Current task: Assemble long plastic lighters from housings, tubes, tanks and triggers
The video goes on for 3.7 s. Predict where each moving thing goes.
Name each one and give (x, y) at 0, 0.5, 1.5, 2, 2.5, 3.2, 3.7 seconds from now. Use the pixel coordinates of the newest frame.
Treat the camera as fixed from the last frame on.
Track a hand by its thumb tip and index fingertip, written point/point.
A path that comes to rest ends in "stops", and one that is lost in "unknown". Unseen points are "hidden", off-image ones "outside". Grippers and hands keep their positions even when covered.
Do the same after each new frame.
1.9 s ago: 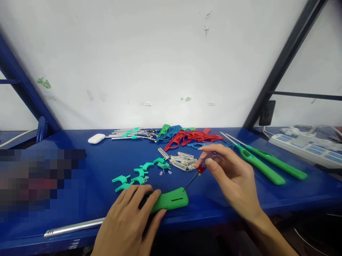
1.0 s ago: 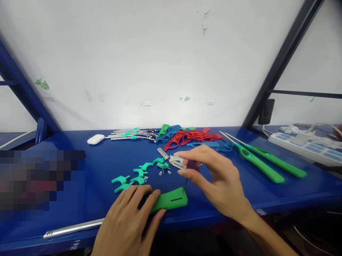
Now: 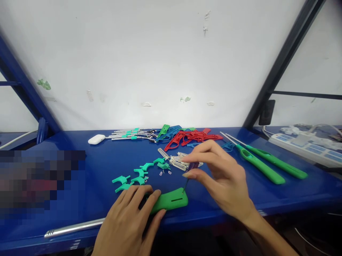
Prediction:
right hand: (188, 167)/(183, 159) (190, 169)/(174, 159) (190, 168)/(182, 163) (193, 172)/(177, 162) (192, 168)/(181, 163) (191, 173)/(180, 162) (186, 173)/(180, 164)

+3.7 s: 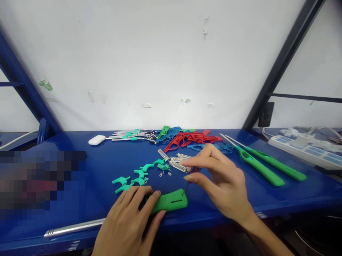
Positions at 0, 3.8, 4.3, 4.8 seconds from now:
green long lighter: (150, 207) (273, 172) stops
small screwdriver with red and purple handle: (191, 176) (200, 177) stops
blue lighter housing half: (224, 149) (225, 140) (234, 111) (156, 190)
right hand: (186, 174)/(180, 165) (220, 143)/(218, 136) (248, 99)/(246, 97) (157, 196)/(154, 186)

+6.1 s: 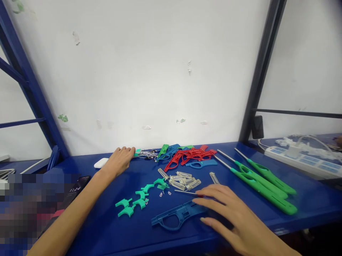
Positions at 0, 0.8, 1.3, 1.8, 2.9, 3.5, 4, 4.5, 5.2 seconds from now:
blue lighter housing half: (180, 214) (183, 229) (183, 231) (184, 231) (184, 232) (183, 231) (183, 231) (183, 231) (187, 231)
metal tube with green collar and wires: (131, 153) (145, 230) (143, 234) (143, 238) (147, 234) (147, 234) stops
teal plastic trigger: (139, 203) (139, 203) (139, 203) (139, 203) (139, 203) (139, 203) (139, 203) (141, 202) (175, 231)
left hand: (136, 160)/(136, 152) (138, 236)/(148, 224) (124, 243)/(148, 224) outside/(146, 230) (147, 238)/(159, 221) (147, 237)/(158, 220) (141, 204)/(146, 201) (137, 198)/(137, 203) (162, 227)/(171, 230)
right hand: (205, 222)/(193, 203) (196, 233)/(187, 209) (197, 234)/(188, 214) (197, 233)/(189, 217) (196, 231)/(188, 218) (191, 225)/(187, 225) (191, 226)/(186, 222) (191, 226)/(186, 222) (194, 218)/(187, 220)

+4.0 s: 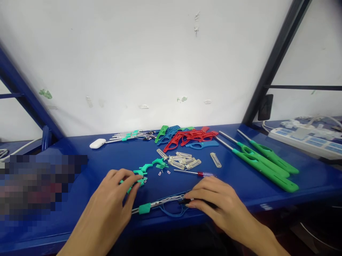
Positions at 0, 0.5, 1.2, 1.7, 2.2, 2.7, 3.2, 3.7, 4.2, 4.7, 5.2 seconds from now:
teal plastic trigger: (141, 181) (139, 181) (173, 207) (179, 207) (176, 203) (176, 202) (181, 206) (181, 203) (180, 201) stops
left hand: (138, 183)/(143, 180) (134, 178)/(135, 181) (159, 205)/(169, 207) (165, 204)/(174, 206) (163, 204)/(172, 203) (162, 202)/(171, 203) (166, 206)/(177, 204) (167, 202)/(177, 199) (163, 199)/(176, 196) (159, 199)/(174, 195) (158, 200)/(177, 195)
right hand: (189, 203)/(184, 200) (190, 203)/(184, 200) (193, 196)/(185, 198) (191, 201)/(187, 202) (192, 199)/(190, 200) (192, 199)/(191, 203) (193, 200)/(192, 205) (193, 201)/(191, 205) stops

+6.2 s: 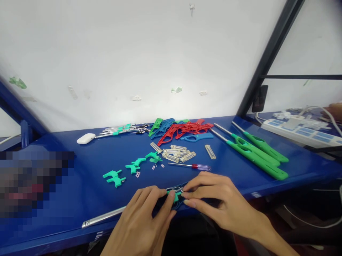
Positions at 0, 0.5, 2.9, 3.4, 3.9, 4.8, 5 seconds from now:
blue lighter housing half: (180, 198) (179, 197) hidden hidden (174, 193) stops
metal tube with green collar and wires: (134, 207) (139, 202) hidden hidden (140, 196) stops
clear plastic fuel tank: (210, 151) (210, 151) hidden (205, 147) (204, 146) (207, 146) (207, 145)
left hand: (167, 212)/(176, 194) (143, 198)/(150, 187) (119, 168)/(125, 163) (104, 166)/(107, 163) (114, 164)/(118, 160) (149, 163)/(154, 169) (150, 160)/(155, 166)
right hand: (187, 201)/(183, 202) (188, 197)/(183, 192) unknown

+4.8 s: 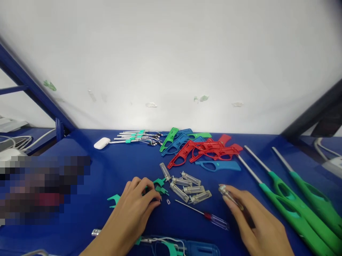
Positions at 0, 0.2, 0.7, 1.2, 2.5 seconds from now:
clear plastic fuel tank: (231, 198) (232, 200) (184, 216) (175, 231) (155, 250)
tiny metal clip: hidden hidden (148, 247) (151, 247) outside
left hand: (156, 195)/(160, 202) (156, 198)/(160, 206) (155, 232)/(156, 225) (156, 237)/(162, 229) (150, 250)/(121, 244)
right hand: (230, 201)/(223, 190) (227, 200)/(221, 189) (175, 222)/(168, 222) (167, 234)/(156, 240) (174, 251)/(148, 233)

